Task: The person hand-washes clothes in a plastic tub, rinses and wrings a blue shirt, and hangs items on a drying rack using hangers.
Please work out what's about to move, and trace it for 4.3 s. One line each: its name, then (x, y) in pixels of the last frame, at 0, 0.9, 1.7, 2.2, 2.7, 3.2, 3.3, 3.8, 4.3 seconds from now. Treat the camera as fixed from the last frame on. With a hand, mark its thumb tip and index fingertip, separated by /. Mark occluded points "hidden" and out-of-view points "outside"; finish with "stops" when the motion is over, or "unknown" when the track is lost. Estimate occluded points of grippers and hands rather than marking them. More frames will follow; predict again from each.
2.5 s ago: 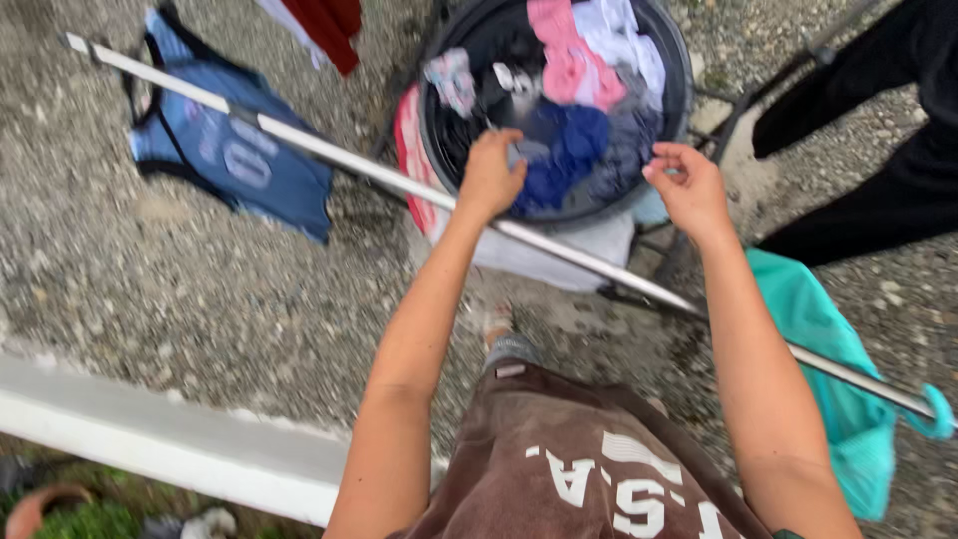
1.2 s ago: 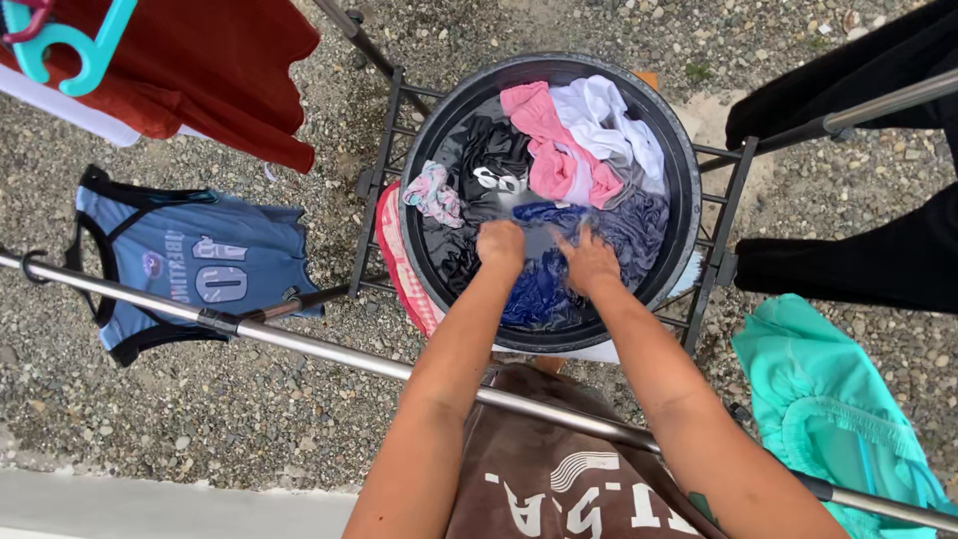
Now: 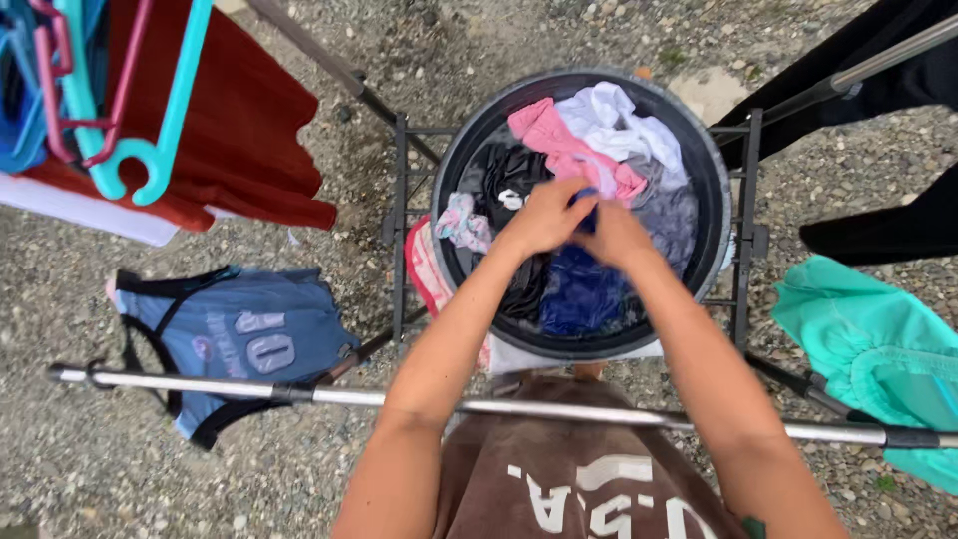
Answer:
dark blue shirt: (581, 281) (645, 146) (616, 158) (604, 215) (577, 181) (581, 195) (581, 206) (639, 214) (675, 188)
left hand: (593, 198)/(592, 184) (617, 127)/(612, 105) (525, 89)/(503, 83) (639, 81)/(615, 101) outside/(531, 44) (431, 39)/(412, 96) (452, 43)/(473, 78) (645, 71)/outside outside
right hand: (571, 236)/(586, 203) (702, 71)/(701, 27) (765, 58)/(803, 34) (613, 168)/(605, 132) (625, 231)/(621, 215) (779, 153)/(753, 150) (737, 171)/(727, 167) (653, 90)/(650, 69) (740, 49)/outside

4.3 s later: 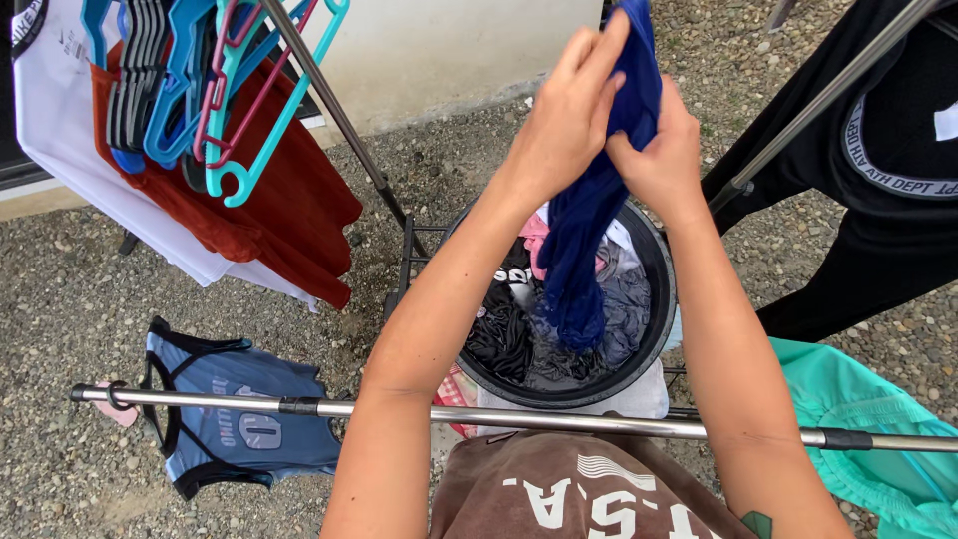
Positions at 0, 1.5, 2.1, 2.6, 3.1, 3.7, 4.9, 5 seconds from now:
dark blue shirt: (587, 210) (552, 179) (552, 288) (552, 306) (557, 303) (543, 231) (564, 163) (571, 166)
left hand: (612, 82)/(617, 11) (409, 66)/(370, 40) (530, 308)/(520, 258) (525, 316)/(525, 301) (535, 314)/(532, 304) (435, 210)/(399, 157) (561, 230)/(540, 191) (528, 198)/(517, 177)
right hand: (617, 133)/(626, 91) (693, 112)/(683, 111) (577, 305)/(598, 288) (571, 329)/(587, 304) (577, 331)/(584, 305) (667, 217)/(651, 212) unknown

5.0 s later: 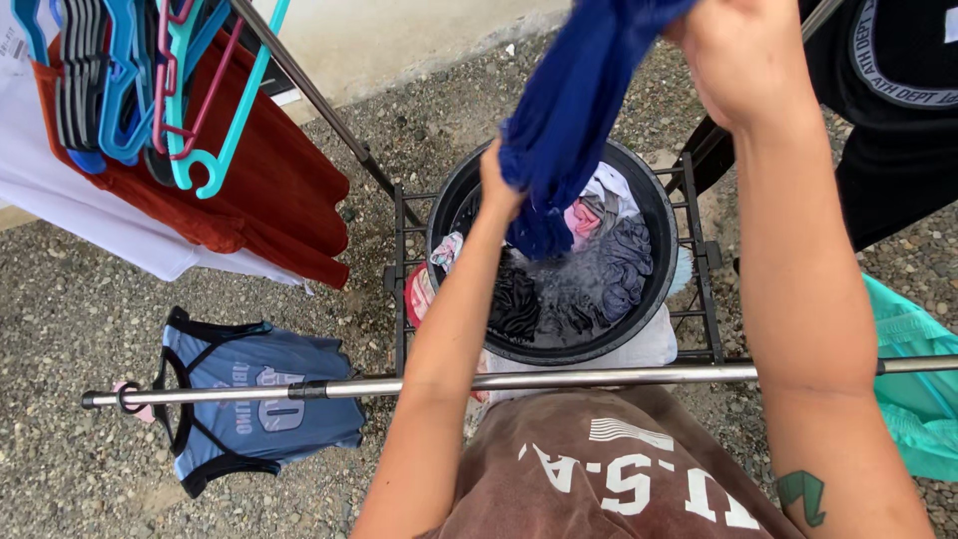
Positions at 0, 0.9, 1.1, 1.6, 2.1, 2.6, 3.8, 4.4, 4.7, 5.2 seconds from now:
dark blue shirt: (569, 112) (561, 203) (534, 192) (541, 186) (569, 170) (576, 188) (598, 144) (601, 174) (579, 218) (585, 219)
left hand: (527, 152)/(512, 131) (549, 190)/(547, 171) (503, 185)/(519, 173) (504, 169)/(518, 166) (555, 216)/(508, 157) (549, 235)/(570, 237) (580, 159)/(571, 149) (555, 166)/(556, 157) (588, 139)/(575, 123) (579, 139)/(583, 113)

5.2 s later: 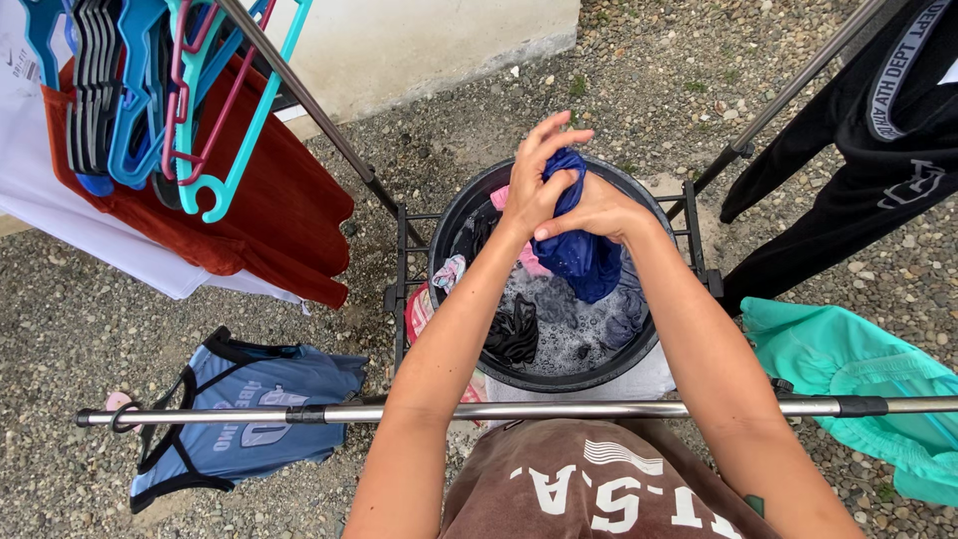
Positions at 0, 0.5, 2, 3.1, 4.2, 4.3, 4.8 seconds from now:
dark blue shirt: (576, 247) (568, 262) (599, 155) (596, 169) (591, 146) (592, 147) (559, 171)
left hand: (572, 169)/(576, 145) (582, 157)/(571, 160) (600, 252)/(509, 155) (581, 237)/(543, 173) (579, 235)/(570, 216) (577, 239)/(567, 222) (528, 209)/(531, 146)
right hand: (544, 237)/(544, 179) (531, 206)/(540, 181) (575, 184)/(574, 151) (543, 244)/(559, 165) (549, 196)/(557, 169) (550, 197)/(557, 170) (570, 183)/(560, 151)

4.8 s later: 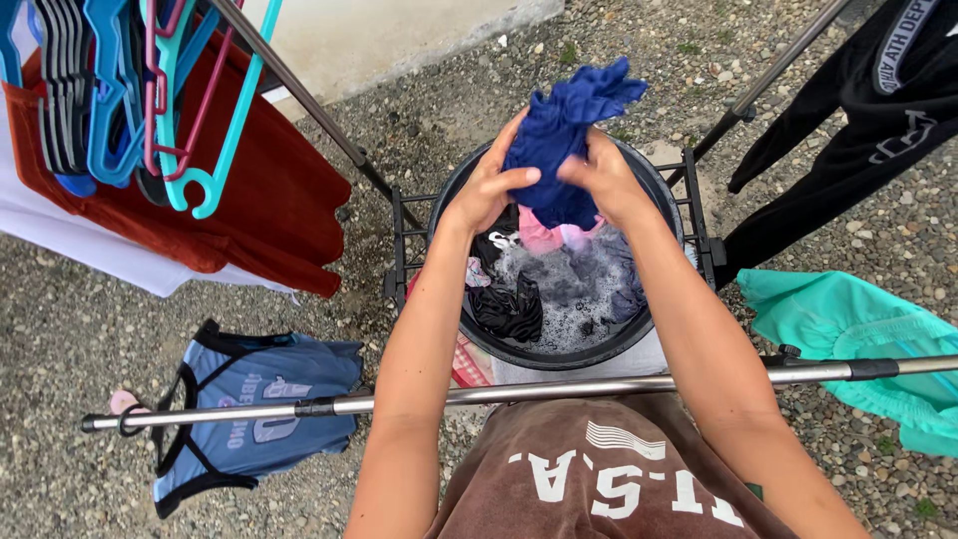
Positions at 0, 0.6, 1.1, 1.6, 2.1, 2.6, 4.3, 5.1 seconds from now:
dark blue shirt: (560, 142) (700, 163) outside outside outside outside outside outside
left hand: (531, 183)/(529, 119) (710, 133)/(711, 120) outside outside outside outside outside (925, 378)/(940, 388)
right hand: (572, 154)/(559, 122) (756, 139)/(726, 106) outside outside outside outside outside outside

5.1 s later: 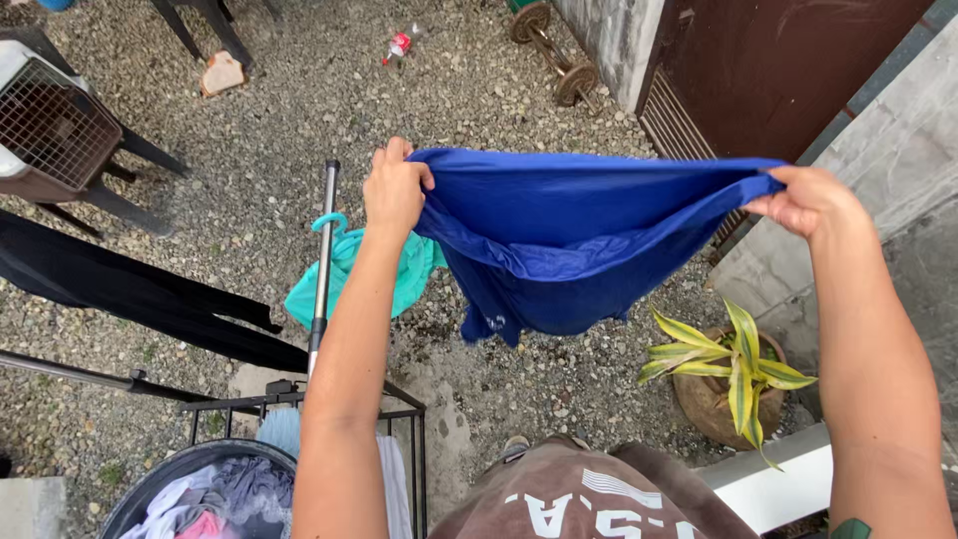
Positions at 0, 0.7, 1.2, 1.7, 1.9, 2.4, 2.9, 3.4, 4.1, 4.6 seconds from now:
dark blue shirt: (569, 240) (595, 133) (598, 222) (621, 217) (601, 237) (648, 239) (570, 266) (670, 284) (605, 330) (533, 293)
right hand: (762, 165)/(747, 168) (746, 136)/(738, 115) (755, 133)/(759, 132) (710, 176)/(733, 160) (661, 184)/(649, 188) (540, 263)/(537, 249) (541, 282)/(539, 271) (542, 286)/(539, 279) (546, 297)/(539, 294) (551, 264)/(544, 273)

